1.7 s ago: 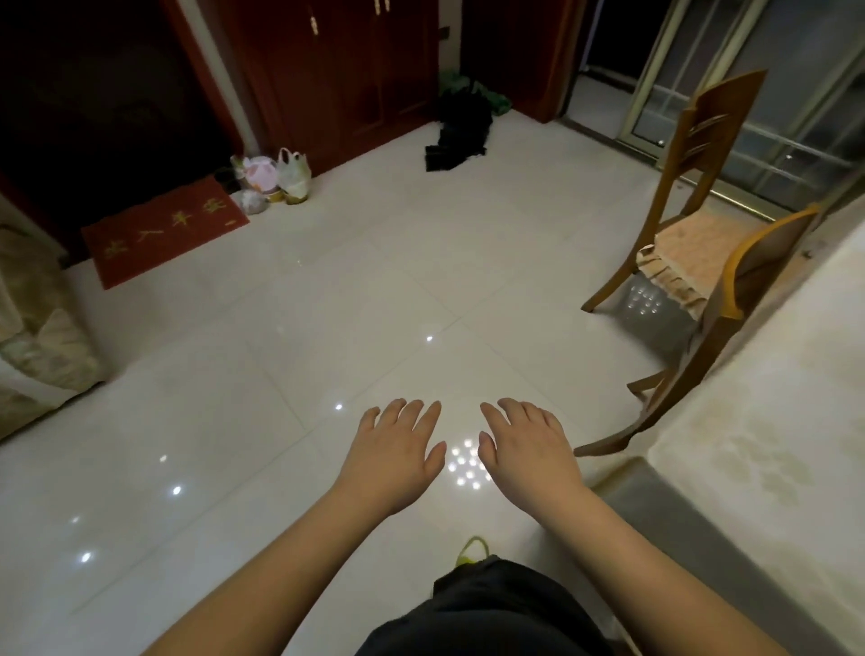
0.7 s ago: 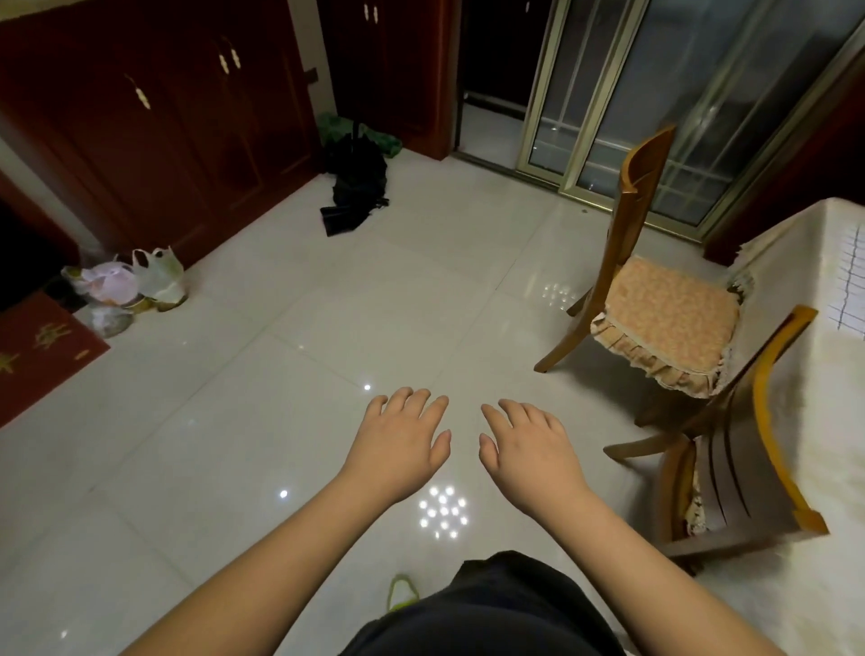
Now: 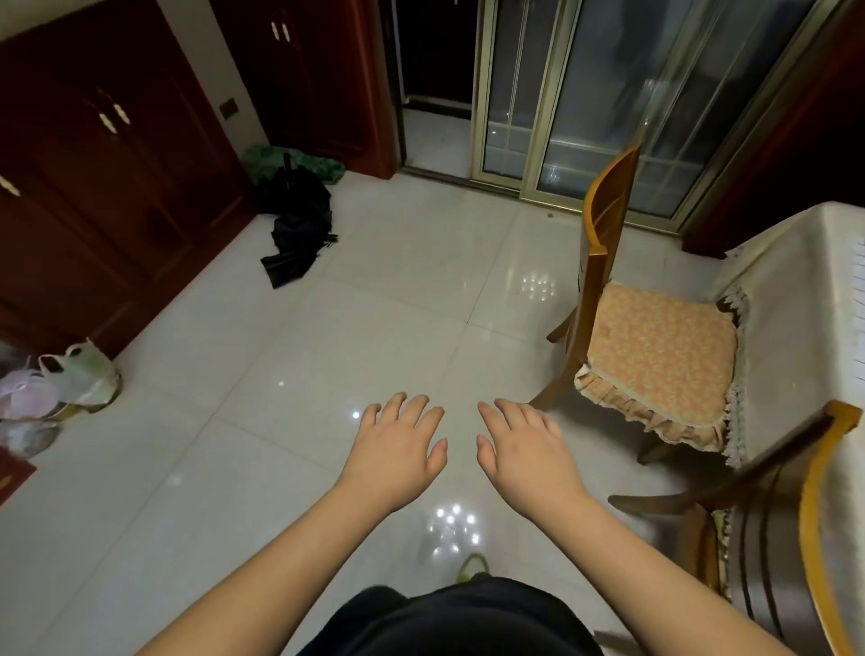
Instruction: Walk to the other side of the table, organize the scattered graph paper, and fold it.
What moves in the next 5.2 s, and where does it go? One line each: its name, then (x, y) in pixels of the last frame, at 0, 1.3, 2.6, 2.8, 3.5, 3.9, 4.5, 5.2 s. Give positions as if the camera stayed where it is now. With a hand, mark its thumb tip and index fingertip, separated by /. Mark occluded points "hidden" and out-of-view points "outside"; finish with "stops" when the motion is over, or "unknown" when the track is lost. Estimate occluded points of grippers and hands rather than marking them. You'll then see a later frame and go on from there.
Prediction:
left hand: (437, 445)/(426, 431) (447, 191)/(452, 182) (563, 56)/(575, 55) (591, 54)/(603, 56) (704, 46)/(714, 61) (745, 51)/(762, 57) (838, 67)/(848, 85) outside
right hand: (485, 438)/(490, 422) (465, 195)/(474, 193) (570, 80)/(585, 86) (598, 71)/(616, 69) (699, 78)/(713, 86) (755, 53)/(767, 70) (838, 83)/(840, 105) outside

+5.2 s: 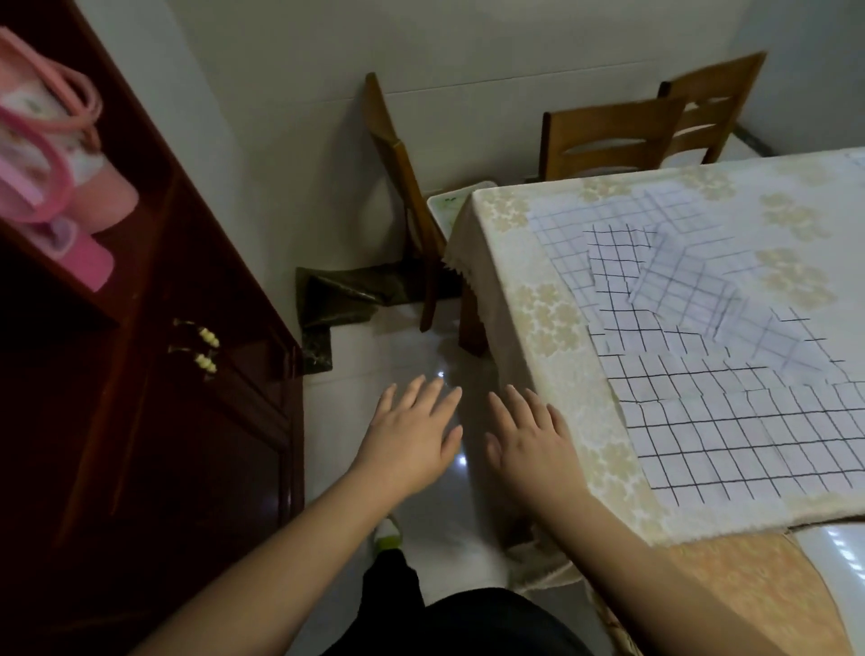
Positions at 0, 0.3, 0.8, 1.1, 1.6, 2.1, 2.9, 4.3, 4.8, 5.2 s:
black-grid graph paper sheet: (687, 295) (687, 295) (687, 295) (687, 295) (687, 295) (665, 284) (648, 294) (638, 317) (644, 309) (649, 317)
left hand: (459, 421)/(459, 377) (444, 349)/(452, 316) (500, 304)/(513, 284) (560, 282)/(573, 273) (608, 281)/(624, 277) (613, 262)/(631, 246) (582, 276)/(578, 283) (650, 278)/(663, 282) (674, 247)/(684, 232) (647, 287)/(684, 279)
right hand: (491, 440)/(501, 414) (469, 368)/(486, 353) (517, 332)/(533, 332) (577, 307)/(591, 314) (615, 313)/(625, 324) (654, 327)/(691, 340) (652, 346)/(667, 342) (636, 374)/(650, 370) (642, 378)/(653, 366) (703, 345)/(724, 336)

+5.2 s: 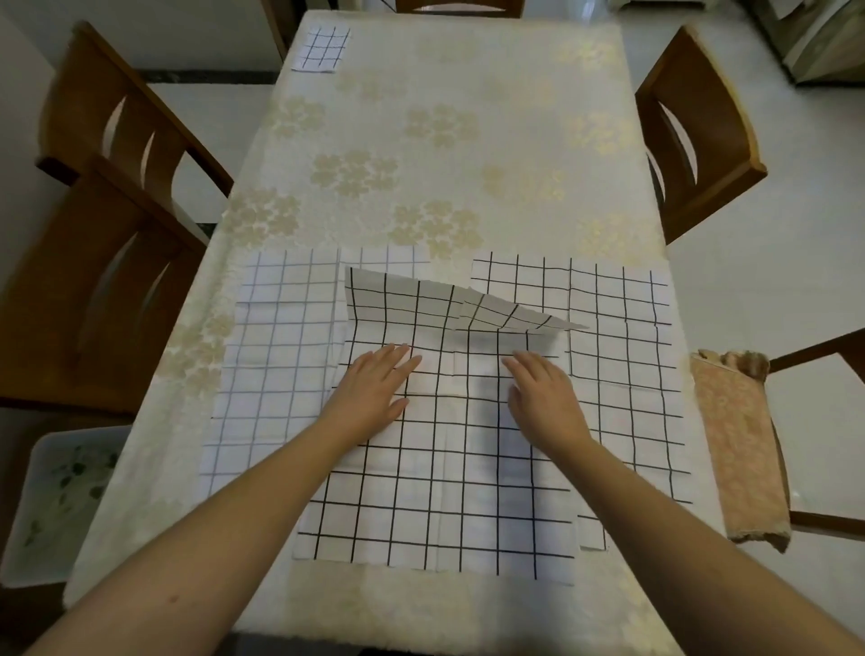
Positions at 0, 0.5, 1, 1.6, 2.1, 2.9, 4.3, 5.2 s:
black-grid graph paper sheet: (449, 419) (446, 406) (447, 407) (448, 408) (450, 427) (426, 351) (436, 426) (434, 431)
left hand: (405, 397)/(415, 352) (413, 381)/(415, 341) (392, 414)/(400, 389) (400, 394)/(396, 392) (381, 397)/(376, 386) (257, 280)/(266, 262) (430, 432)/(429, 389) (315, 411)/(308, 404)
right hand: (515, 392)/(509, 362) (497, 363)/(498, 332) (509, 426)/(510, 394) (508, 408)/(514, 399) (525, 404)/(536, 403) (622, 332)/(597, 301) (458, 422)/(467, 388) (457, 449)/(468, 408)

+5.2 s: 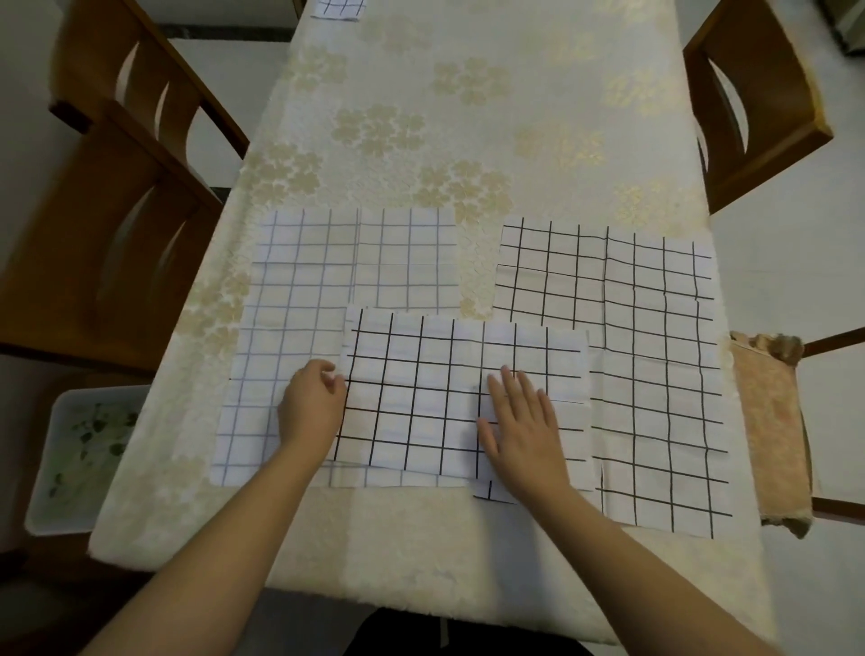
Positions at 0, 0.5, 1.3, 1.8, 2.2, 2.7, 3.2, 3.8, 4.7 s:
black-grid graph paper sheet: (462, 398) (461, 400) (491, 402) (526, 398) (511, 397) (512, 397) (528, 407) (530, 404) (500, 451)
left hand: (338, 373)/(330, 367) (345, 398)/(332, 398) (432, 387)/(428, 363) (563, 404)/(563, 394) (441, 373)/(432, 369) (456, 375)/(452, 366) (477, 387)/(459, 378) (473, 362)/(469, 363) (487, 396)/(473, 411)
right hand: (484, 417)/(495, 376) (461, 442)/(462, 403) (495, 435)/(486, 402) (610, 400)/(590, 388) (583, 403)/(591, 384) (543, 383)/(554, 375) (575, 412)/(589, 403) (580, 402)/(586, 403) (546, 386)/(581, 328)

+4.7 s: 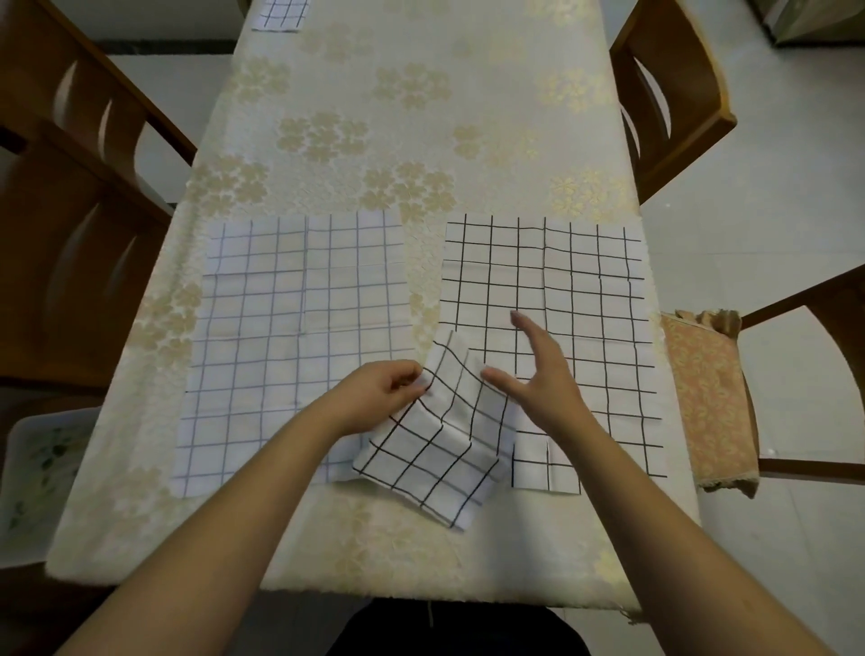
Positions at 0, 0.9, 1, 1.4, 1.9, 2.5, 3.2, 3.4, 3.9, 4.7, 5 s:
black-grid graph paper sheet: (442, 433) (463, 438) (468, 429) (463, 413) (455, 415) (459, 407) (498, 401) (499, 401) (499, 409) (426, 411) (397, 418)
left hand: (427, 382)/(415, 398) (396, 393)/(390, 396) (399, 379)/(393, 382) (389, 356)/(392, 350) (394, 374)/(372, 361) (412, 374)/(388, 319) (468, 350)/(467, 330) (478, 343)/(471, 330) (483, 348)/(472, 346) (374, 378)/(375, 380) (331, 415)/(342, 406)
right hand: (481, 369)/(512, 313) (516, 380)/(525, 385) (522, 374)/(531, 378) (532, 344)/(533, 328) (475, 389)/(468, 380) (490, 389)/(474, 383) (534, 378)/(534, 362) (540, 384)/(537, 369) (532, 387)/(541, 362) (461, 422)/(463, 415) (453, 416)/(454, 413)

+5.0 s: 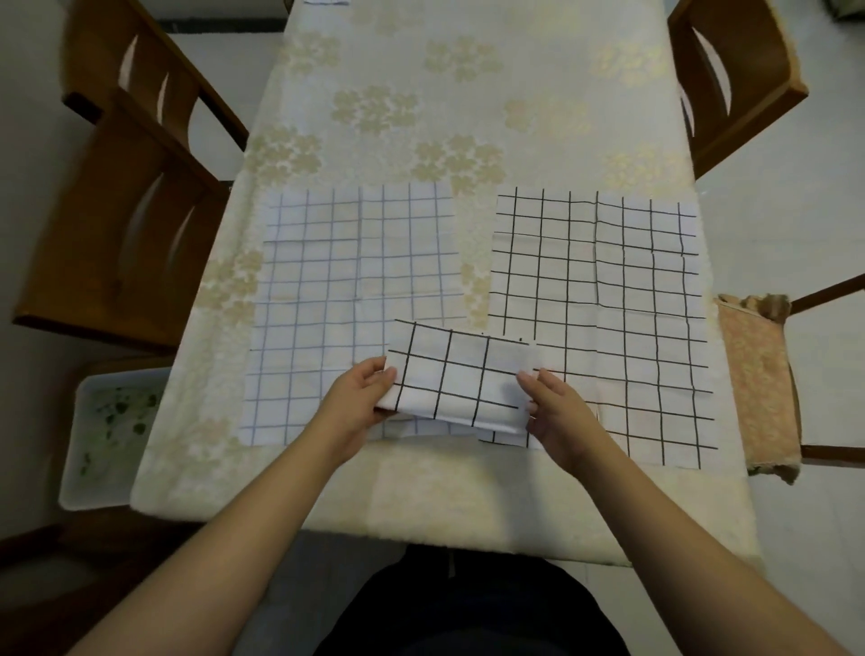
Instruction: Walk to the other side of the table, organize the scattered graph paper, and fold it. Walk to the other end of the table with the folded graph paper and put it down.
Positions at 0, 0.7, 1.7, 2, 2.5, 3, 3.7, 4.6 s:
black-grid graph paper sheet: (457, 377) (468, 440) outside outside outside outside outside outside
left hand: (393, 372)/(402, 365) (395, 424)/(396, 416) outside outside outside outside outside outside
right hand: (513, 376)/(514, 374) (529, 446)/(527, 436) outside outside outside outside outside outside

